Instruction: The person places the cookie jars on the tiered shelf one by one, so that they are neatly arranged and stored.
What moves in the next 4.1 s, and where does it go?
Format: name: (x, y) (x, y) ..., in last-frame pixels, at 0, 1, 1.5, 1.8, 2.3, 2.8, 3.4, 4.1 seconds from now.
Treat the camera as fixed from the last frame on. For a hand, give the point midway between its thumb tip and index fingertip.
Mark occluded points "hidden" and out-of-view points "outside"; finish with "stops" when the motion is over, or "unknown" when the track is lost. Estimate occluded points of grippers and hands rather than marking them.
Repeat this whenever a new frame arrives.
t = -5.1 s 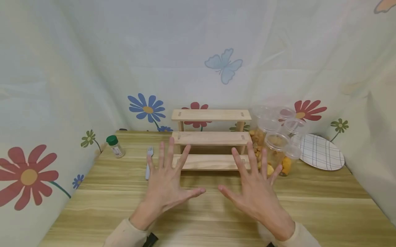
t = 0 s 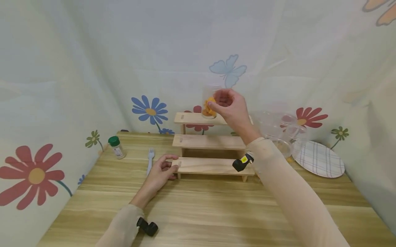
small clear jar of orange cookies: (210, 102) (190, 105) stops
right hand: (207, 100) (186, 105) (188, 105) (192, 104) (217, 111) (256, 120) (276, 132) (271, 149)

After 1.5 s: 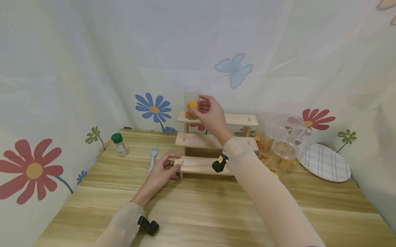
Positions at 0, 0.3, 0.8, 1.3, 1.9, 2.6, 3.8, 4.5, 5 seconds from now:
right hand: (192, 103) (197, 102) (222, 110) (262, 120) (283, 134) (276, 150) (267, 165) (264, 165) (263, 165)

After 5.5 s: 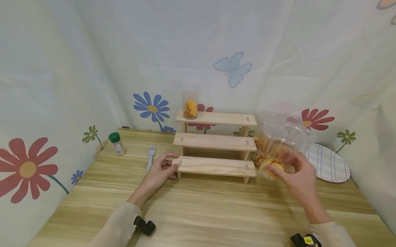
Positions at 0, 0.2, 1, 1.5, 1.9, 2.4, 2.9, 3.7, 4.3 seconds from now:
tall clear jar of round crackers: (282, 150) (284, 143) (249, 103) (233, 93) (226, 94) (220, 94) stops
right hand: (268, 158) (267, 150) (236, 112) (222, 102) (217, 102) (214, 101) (214, 102) (225, 102) (253, 113)

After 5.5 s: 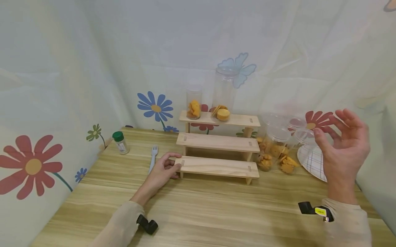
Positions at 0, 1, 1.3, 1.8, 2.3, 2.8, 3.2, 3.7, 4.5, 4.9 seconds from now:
tall clear jar of square crackers: (296, 150) (296, 150) (296, 150) (296, 150) (298, 151) (298, 151) (299, 146) (315, 136) (291, 102) (261, 96)
right hand: (321, 121) (303, 137) (295, 143) (290, 147) (288, 151) (287, 152) (288, 149) (304, 136) (278, 104) (251, 97)

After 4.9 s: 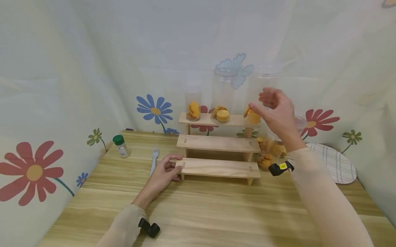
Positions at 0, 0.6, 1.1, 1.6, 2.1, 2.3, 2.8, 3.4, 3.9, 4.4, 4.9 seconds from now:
tall clear jar of square crackers: (260, 96) (251, 98) stops
right hand: (250, 97) (244, 100) (244, 101) (246, 100) (261, 97) (271, 103) (280, 125) (273, 138) (265, 148) stops

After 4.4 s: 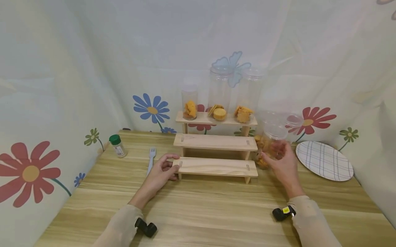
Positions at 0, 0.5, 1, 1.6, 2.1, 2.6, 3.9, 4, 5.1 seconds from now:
medium clear jar of brown cookies: (270, 146) (270, 146) (270, 146) (269, 146) (282, 135) (275, 125) (220, 126) (215, 124) (190, 123)
right hand: (262, 146) (262, 147) (262, 148) (261, 148) (272, 134) (264, 127) (214, 128) (209, 128) (186, 129)

